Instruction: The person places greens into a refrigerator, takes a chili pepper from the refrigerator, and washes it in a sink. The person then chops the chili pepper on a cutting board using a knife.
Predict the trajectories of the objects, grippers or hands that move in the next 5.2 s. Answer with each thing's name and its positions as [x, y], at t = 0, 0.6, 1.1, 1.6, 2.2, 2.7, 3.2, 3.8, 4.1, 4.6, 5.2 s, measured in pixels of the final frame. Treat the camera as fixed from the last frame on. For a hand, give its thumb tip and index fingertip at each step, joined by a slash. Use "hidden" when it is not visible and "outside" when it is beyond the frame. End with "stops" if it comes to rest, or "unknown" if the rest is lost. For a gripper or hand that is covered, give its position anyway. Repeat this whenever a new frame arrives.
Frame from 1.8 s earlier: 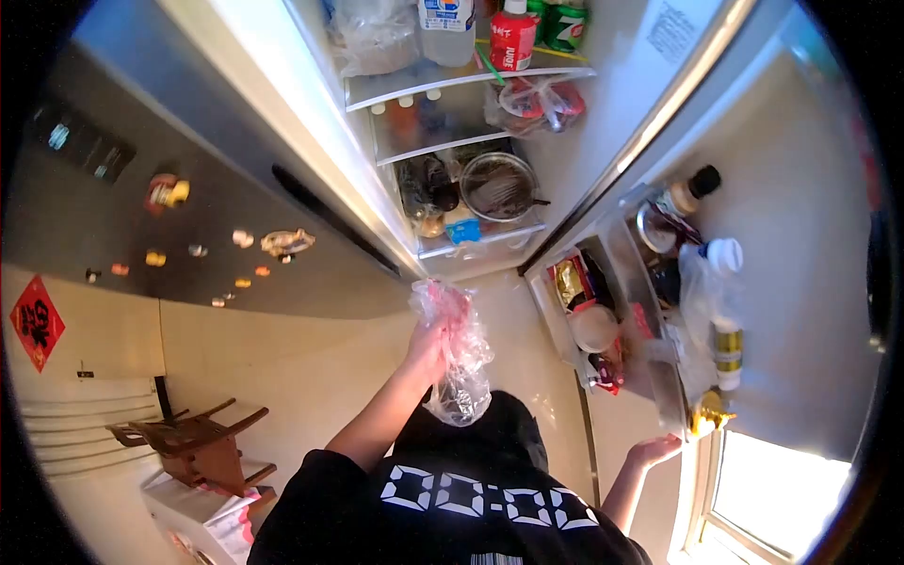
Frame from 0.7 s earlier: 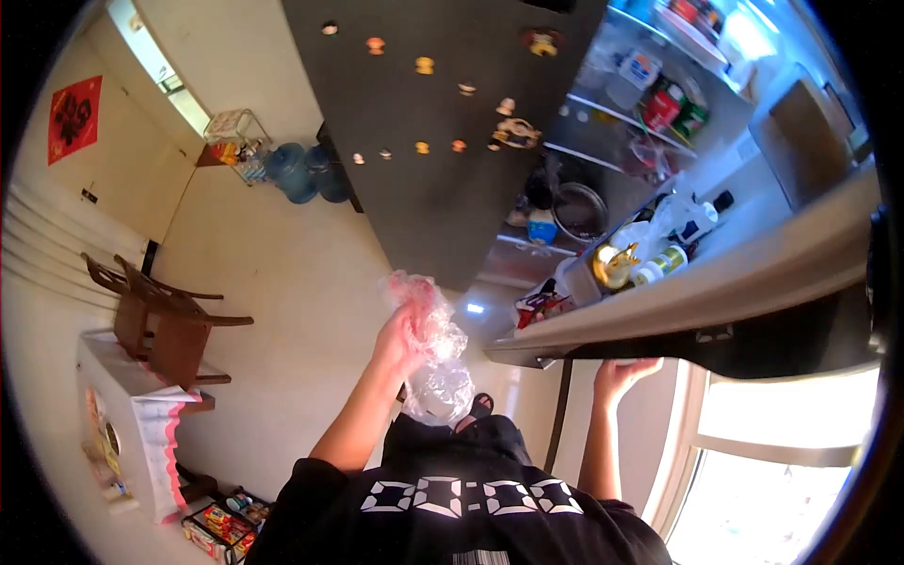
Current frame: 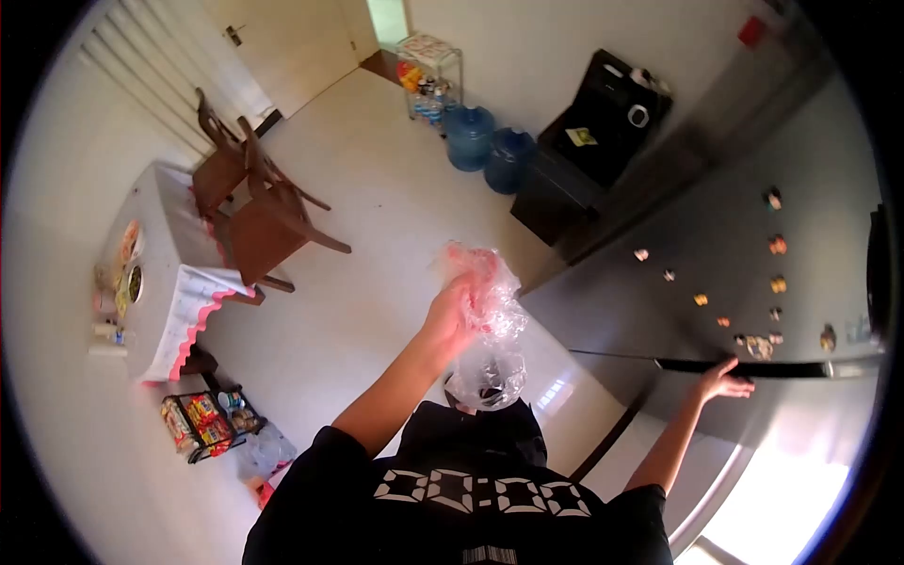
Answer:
clear plastic bag with red print: [487, 322] [408, 123] [312, 72] [310, 40] outside outside outside outside outside outside outside
fresh red chili pepper: hidden hidden hidden [314, 39] outside outside outside outside hidden hidden hidden
left hand: [475, 273]/[486, 272] [370, 105]/[371, 119] [301, 74]/[300, 80] [289, 41]/[298, 44] [300, 1]/outside outside outside outside outside outside outside
right hand: [736, 353]/[753, 388] [481, 166]/[474, 161] [324, 72]/[317, 69] [317, 41]/[317, 34] outside outside outside outside outside outside outside

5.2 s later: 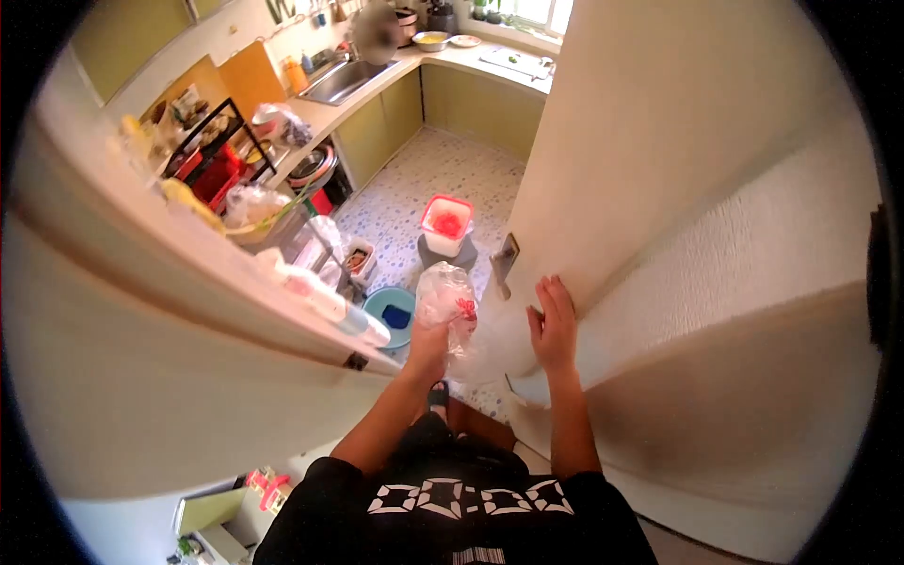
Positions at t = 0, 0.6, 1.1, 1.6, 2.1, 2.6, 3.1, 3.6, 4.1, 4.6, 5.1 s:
clear plastic bag with red print: [449, 314] [546, 183] [635, 184] [661, 181] [635, 190] [579, 184] [525, 282] [453, 373] [447, 325] [344, 239] [311, 180]
fresh red chili pepper: hidden hidden hidden hidden hidden hidden hidden hidden hidden [383, 203] [326, 158]
beige door with frosted glass strip: [678, 268] [724, 237] [750, 278] [731, 292] [706, 303] [642, 276] [527, 410] [483, 511] [506, 471] stops
left hand: [460, 312]/[455, 292] [547, 188]/[544, 177] [637, 192]/[646, 193] [658, 174]/[673, 188] [639, 188]/[650, 205] [580, 169]/[593, 205] [523, 270]/[515, 280] [457, 364]/[460, 367] [450, 333]/[424, 335] [335, 231]/[324, 240] [320, 185]/[303, 195]
right hand: [533, 309]/[540, 287] [578, 253]/[579, 245] [613, 239]/[616, 237] [623, 229]/[625, 236] [600, 230]/[601, 234] [531, 208]/[535, 216] [504, 247]/[509, 257] [456, 337]/[432, 365] [436, 350]/[415, 371] [388, 218]/[362, 216] [328, 176]/[303, 166]

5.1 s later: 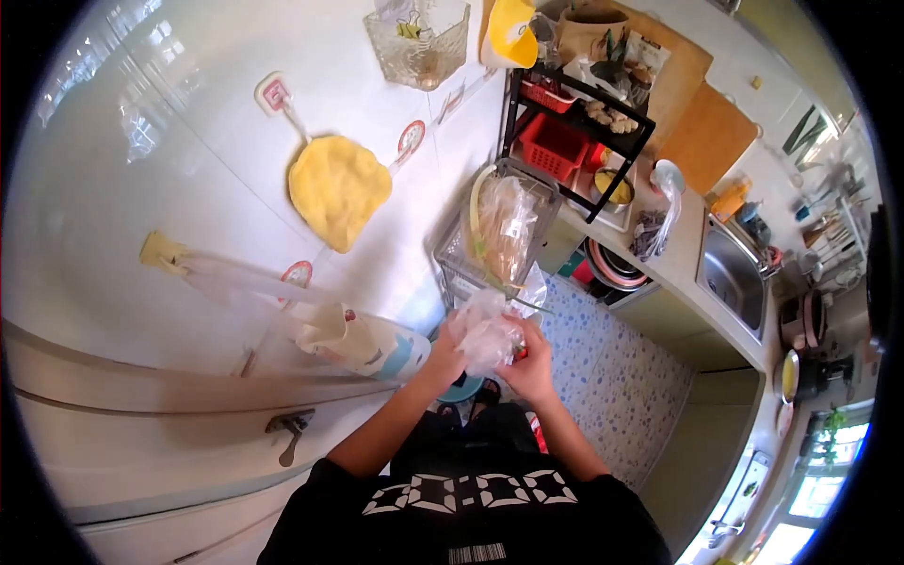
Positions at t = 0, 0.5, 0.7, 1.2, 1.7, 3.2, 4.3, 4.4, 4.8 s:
clear plastic bag with red print: [486, 331] [520, 341] [537, 313] [551, 197] [549, 208] [540, 203] stops
fresh red chili pepper: [521, 349] [544, 357] [574, 334] [659, 268] [686, 247] [685, 254] [748, 314] [765, 347] [763, 503]
left hand: [481, 343]/[478, 314] [515, 356]/[512, 322] [528, 319]/[534, 295] [555, 201]/[564, 187] [565, 217]/[553, 187] [688, 255]/[682, 256] [749, 316]/[746, 320] [765, 349]/[762, 352] [764, 501]/[757, 507]
right hand: [492, 356]/[504, 314] [519, 356]/[527, 335] [552, 332]/[560, 306] [665, 256]/[659, 254] [692, 245]/[689, 243] [698, 297]/[693, 302] [719, 423]/[716, 426] [715, 458]/[712, 461] outside

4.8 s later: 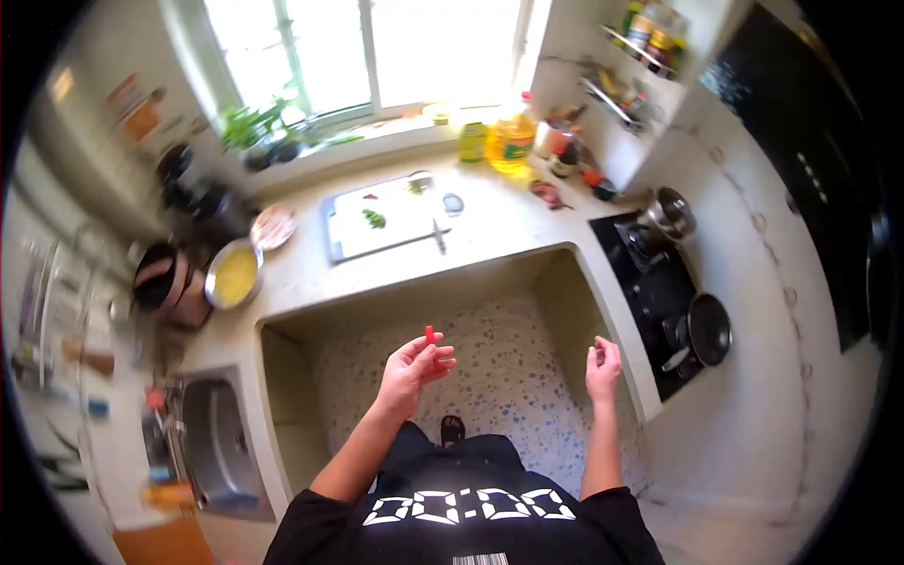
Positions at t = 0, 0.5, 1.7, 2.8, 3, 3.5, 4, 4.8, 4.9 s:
fresh red chili pepper: [429, 336] [557, 274] [584, 235] [243, 447] [231, 464] [211, 446] [202, 433] [193, 435] [190, 435]
left hand: [430, 347]/[439, 336] [551, 277]/[561, 280] [583, 236]/[587, 237] [243, 450]/[243, 442] [232, 467]/[233, 460] [210, 445]/[212, 441] [201, 433]/[202, 430] [194, 435]/[193, 430] [189, 433]/[188, 428]
right hand: [592, 349]/[596, 341] [731, 329]/[763, 317] [794, 199]/[801, 194] [288, 409]/[282, 404] [258, 419]/[251, 413] [187, 405]/[175, 395] [183, 413]/[183, 404] [191, 417]/[182, 411] [207, 419]/[205, 418]

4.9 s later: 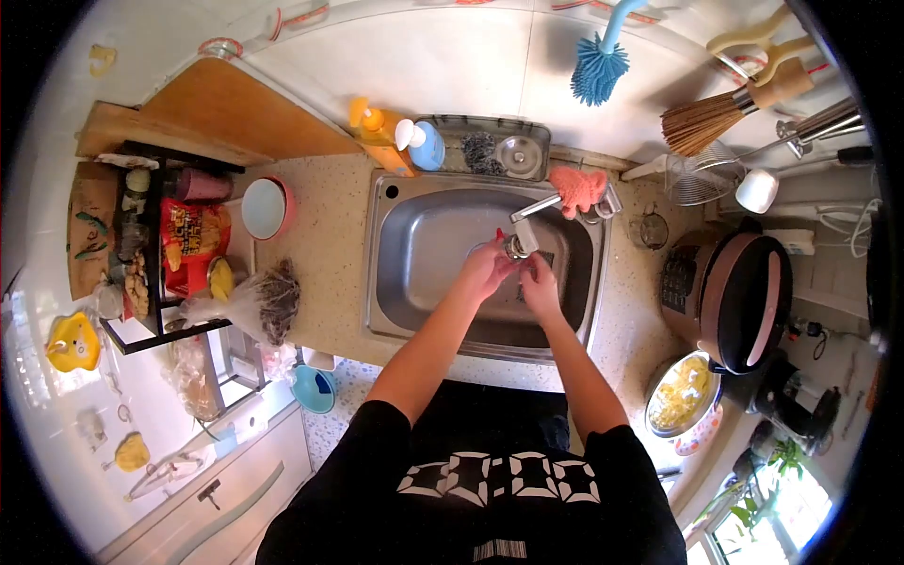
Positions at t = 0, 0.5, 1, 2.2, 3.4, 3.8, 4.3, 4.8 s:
fresh red chili pepper: [500, 237] [503, 258] [498, 262] [453, 287] [521, 397] [554, 474] [574, 537] [591, 543]
left hand: [504, 238]/[513, 236] [501, 252]/[504, 249] [494, 271]/[498, 260] [450, 293]/[450, 284] [512, 404]/[521, 392] [546, 475]/[556, 470] [569, 538]/[575, 534] [588, 543]/[594, 540]
right hand: [524, 266]/[527, 252] [506, 258]/[502, 261] [515, 261]/[512, 264] [540, 254]/[546, 231] [506, 433]/[514, 424] [533, 515]/[539, 513] [538, 556]/[542, 556] [586, 546]/[582, 551]

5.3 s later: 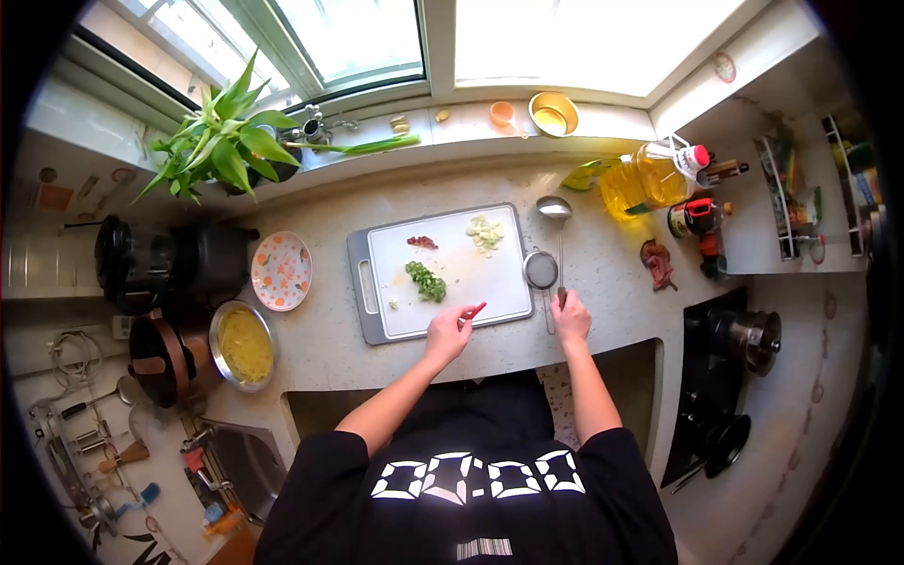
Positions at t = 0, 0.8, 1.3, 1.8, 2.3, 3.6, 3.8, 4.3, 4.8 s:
fresh red chili pepper: [476, 311] [505, 289] [506, 288] [507, 287] [507, 287] [487, 303] [486, 301] stops
cleaver with wooden handle: [723, 169] [723, 169] [723, 169] [725, 165] [744, 155] [630, 211] [588, 287] [500, 313] [514, 317]
left hand: [469, 321]/[473, 309] [500, 298]/[501, 287] [505, 294]/[505, 290] [504, 294]/[503, 291] [504, 294]/[503, 291] [483, 313]/[487, 303] [482, 314]/[487, 300] [471, 320]/[471, 318] [480, 314]/[481, 306]
right hand: [554, 298]/[566, 297] [613, 271]/[623, 268] [737, 186]/[743, 182] [726, 160]/[737, 155] [750, 144]/[760, 142] [620, 264]/[611, 268] [578, 301]/[585, 299] [535, 342]/[547, 332] [546, 345]/[560, 337]

